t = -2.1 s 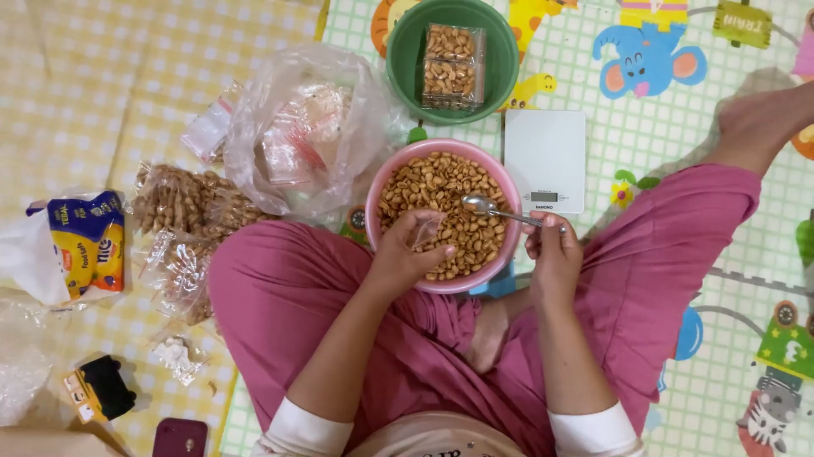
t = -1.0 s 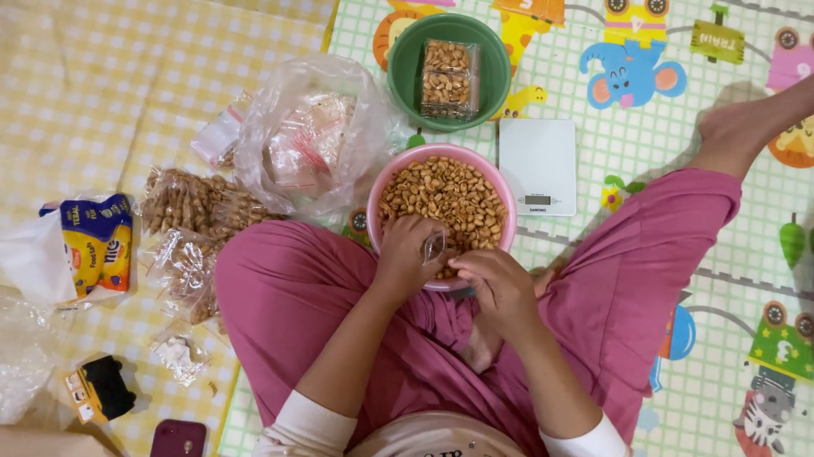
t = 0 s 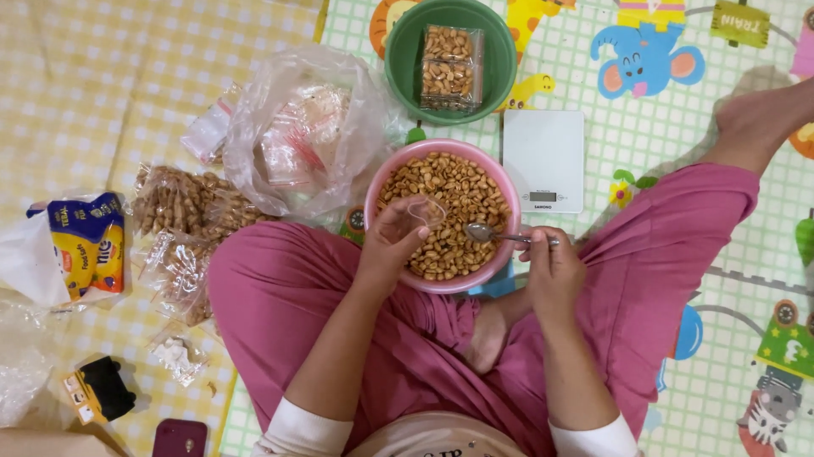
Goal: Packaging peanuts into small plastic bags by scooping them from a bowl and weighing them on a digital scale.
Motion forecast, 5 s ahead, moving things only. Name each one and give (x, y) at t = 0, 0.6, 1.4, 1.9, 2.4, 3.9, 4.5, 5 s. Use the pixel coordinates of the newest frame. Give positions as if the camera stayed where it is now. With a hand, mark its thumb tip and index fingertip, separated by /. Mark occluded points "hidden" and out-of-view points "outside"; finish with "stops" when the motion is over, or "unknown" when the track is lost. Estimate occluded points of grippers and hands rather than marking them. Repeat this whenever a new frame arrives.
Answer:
metal spoon: (509, 236) (489, 228) (498, 218) (500, 218) (511, 224) (534, 227) (467, 247) (504, 228)
small clear zip bag: (421, 216) (423, 218) (423, 218) (424, 218) (424, 220) (436, 228) (441, 236) (424, 220)
left hand: (436, 230)/(426, 195) (435, 233)/(425, 199) (434, 233)/(425, 199) (434, 233)/(427, 200) (436, 234)/(428, 200) (452, 253)/(438, 209) (459, 255)/(445, 212) (440, 238)/(424, 198)
right hand: (539, 230)/(527, 233) (497, 237)/(492, 228) (521, 220)/(507, 218) (517, 220)/(505, 218) (540, 220)/(526, 222) (590, 224)/(565, 225) (482, 247)/(473, 244) (554, 241)/(531, 237)

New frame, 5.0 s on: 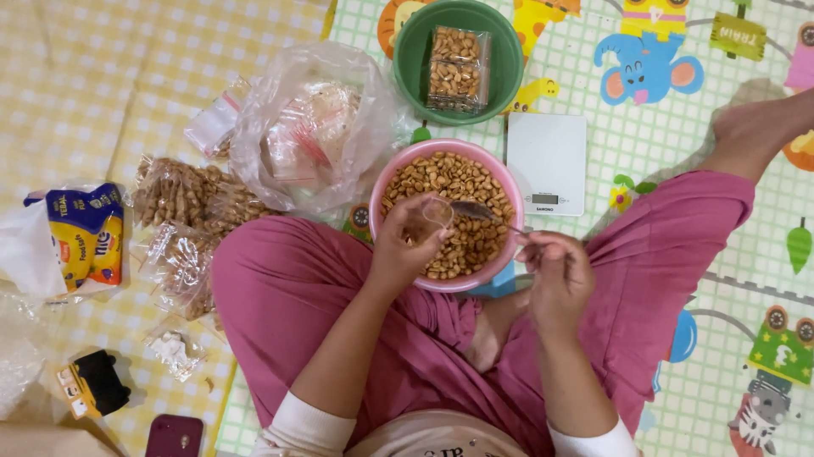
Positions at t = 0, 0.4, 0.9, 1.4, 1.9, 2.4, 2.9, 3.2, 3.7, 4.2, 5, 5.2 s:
metal spoon: (509, 227) (499, 238) (478, 242) (500, 241) (495, 240) (521, 233) (499, 233) (509, 230) (534, 230) (493, 242) (489, 246) (504, 233)
small clear zip bag: (430, 217) (405, 206) (409, 209) (410, 209) (411, 208) (413, 208) (414, 209) (418, 212) (439, 229) (444, 236) (444, 233) (443, 229)
left hand: (445, 236)/(430, 196) (418, 215)/(405, 186) (422, 218)/(410, 188) (423, 219)/(412, 189) (424, 217)/(415, 189) (422, 217)/(415, 189) (424, 221)/(414, 190) (426, 224)/(418, 193) (450, 244)/(447, 210) (464, 258)/(457, 214) (464, 255)/(453, 208) (460, 250)/(450, 207)
right hand: (558, 240)/(535, 237) (516, 232)/(507, 234) (481, 242)/(481, 241) (530, 229)/(514, 235) (521, 230)/(505, 236) (554, 222)/(536, 229) (517, 226)/(505, 230) (540, 226)/(523, 226) (582, 225)/(558, 225) (525, 235)/(509, 237) (512, 254)/(498, 249) (549, 244)/(529, 237)

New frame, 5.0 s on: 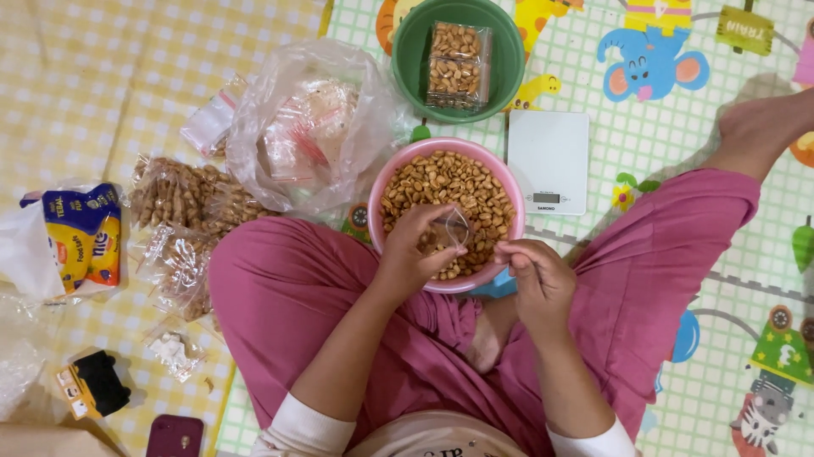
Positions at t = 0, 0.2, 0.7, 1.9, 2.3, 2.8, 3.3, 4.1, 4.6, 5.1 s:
metal spoon: (491, 244) (507, 230) (518, 198) (505, 213) (508, 210) (506, 212) (537, 228) (471, 246) (533, 207) (508, 207)
small clear zip bag: (445, 231) (444, 226) (427, 213) (426, 214) (427, 213) (428, 214) (443, 226) (444, 225) (421, 208) (407, 204)
left hand: (466, 253)/(455, 205) (462, 248)/(451, 204) (441, 233)/(428, 193) (439, 229)/(429, 196) (440, 229)/(430, 195) (439, 232)/(429, 196) (461, 247)/(450, 206) (463, 247)/(450, 200) (436, 219)/(427, 189) (409, 206)/(406, 184)
right hand: (515, 253)/(501, 247) (553, 242)/(532, 235) (539, 212)/(529, 204) (524, 214)/(513, 215) (542, 214)/(526, 210) (537, 217)/(522, 210) (593, 226)/(568, 227) (481, 250)/(473, 244) (576, 219)/(557, 213) (530, 217)/(518, 210)

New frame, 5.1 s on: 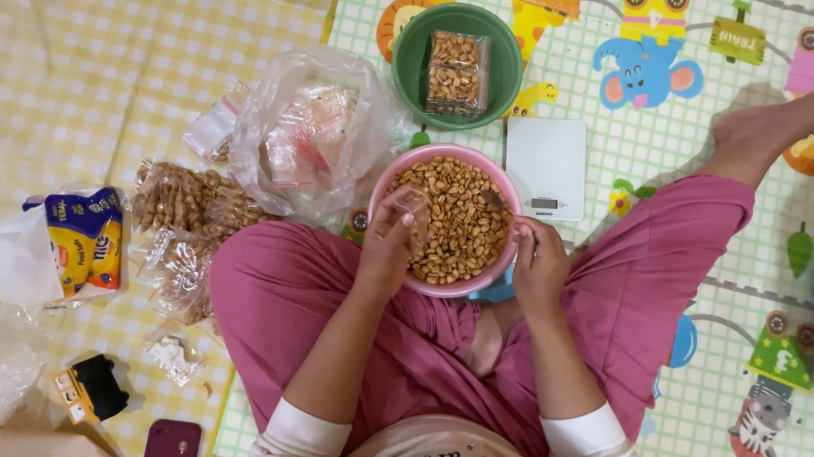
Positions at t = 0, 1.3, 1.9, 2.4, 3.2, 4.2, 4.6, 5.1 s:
metal spoon: (509, 215) (505, 212) (515, 215) (536, 228) (482, 251) (491, 217) (484, 211) (483, 208)
small clear zip bag: (410, 212) (413, 214) (411, 217) (437, 225) (448, 236) (416, 213) stops
left hand: (411, 214)/(408, 192) (415, 216)/(413, 193) (396, 208)/(409, 193) (459, 251)/(443, 207) (465, 258)/(453, 213) (432, 229)/(413, 191) stops
right hand: (531, 224)/(519, 218) (522, 218)/(510, 210) (543, 218)/(527, 211) (587, 228)/(562, 228) (512, 260)/(496, 255) (507, 220)/(502, 217) (494, 210)/(491, 208) (494, 214)/(486, 205)

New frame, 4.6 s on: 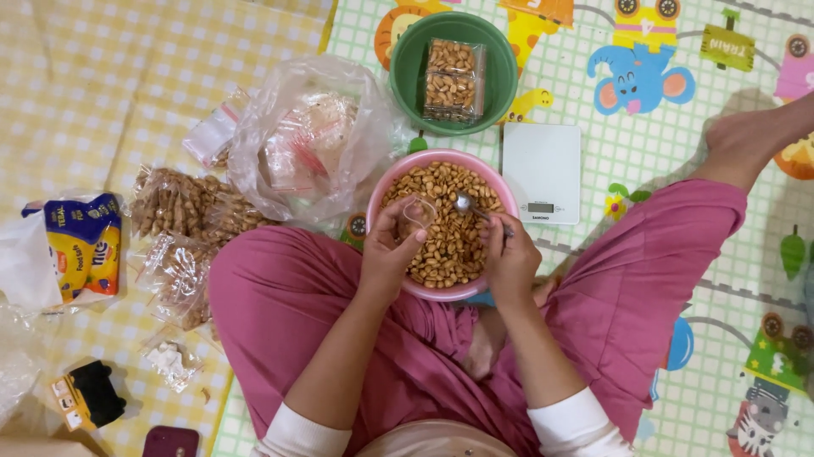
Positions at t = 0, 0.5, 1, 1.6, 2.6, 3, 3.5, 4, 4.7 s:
metal spoon: (482, 216) (481, 213) (506, 216) (484, 243) (515, 215) (506, 224) (515, 218) (501, 210) (509, 211)
small clear zip bag: (415, 216) (417, 217) (428, 222) (440, 237) (400, 214) stops
left hand: (432, 233)/(413, 196) (433, 233)/(413, 196) (447, 245)/(428, 202) (462, 258)/(447, 210) (389, 212)/(389, 194) (397, 217)/(393, 195) (398, 220)/(396, 195) stops
right hand: (492, 215)/(489, 213) (492, 219)/(484, 210) (542, 221)/(527, 215) (508, 243)/(493, 240) (538, 222)/(528, 218) (519, 223)/(512, 225) (544, 220)/(530, 216) (512, 217)/(507, 210) (532, 217)/(521, 209)

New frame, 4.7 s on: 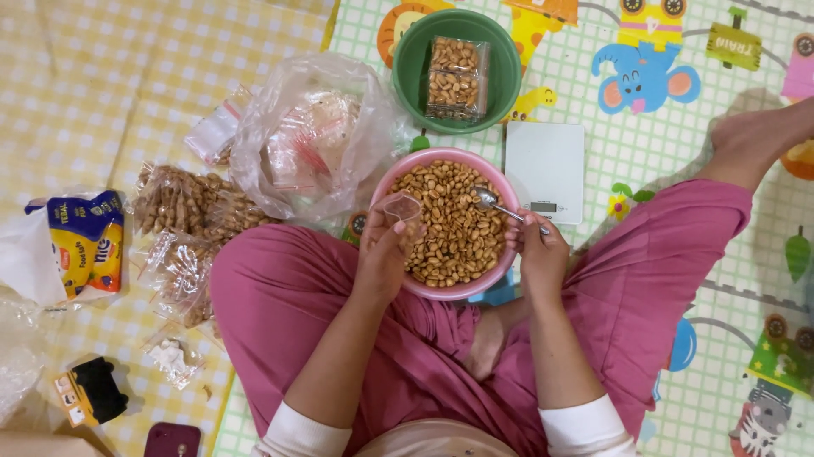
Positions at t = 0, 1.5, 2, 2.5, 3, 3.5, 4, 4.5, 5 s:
metal spoon: (509, 212) (527, 221) (499, 223) (509, 217) stops
small clear zip bag: (404, 215) (417, 221) (422, 234) (449, 246) (439, 239) (438, 240) (452, 261) (454, 267) (482, 238)
left hand: (403, 221)/(399, 192) (422, 229)/(419, 199) (396, 235)/(434, 211) (450, 272)/(456, 223) (447, 263)/(444, 213) (445, 264)/(442, 220) (454, 279)/(466, 239) (450, 289)/(463, 245) (453, 278)/(456, 220)
right hand: (532, 218)/(521, 210) (583, 227)/(552, 224) (538, 227)/(535, 225) (558, 214)/(558, 200) (556, 203)/(591, 201) (587, 188)/(597, 201) (502, 242)/(497, 218) (463, 291)/(457, 254) (505, 243)/(506, 219)

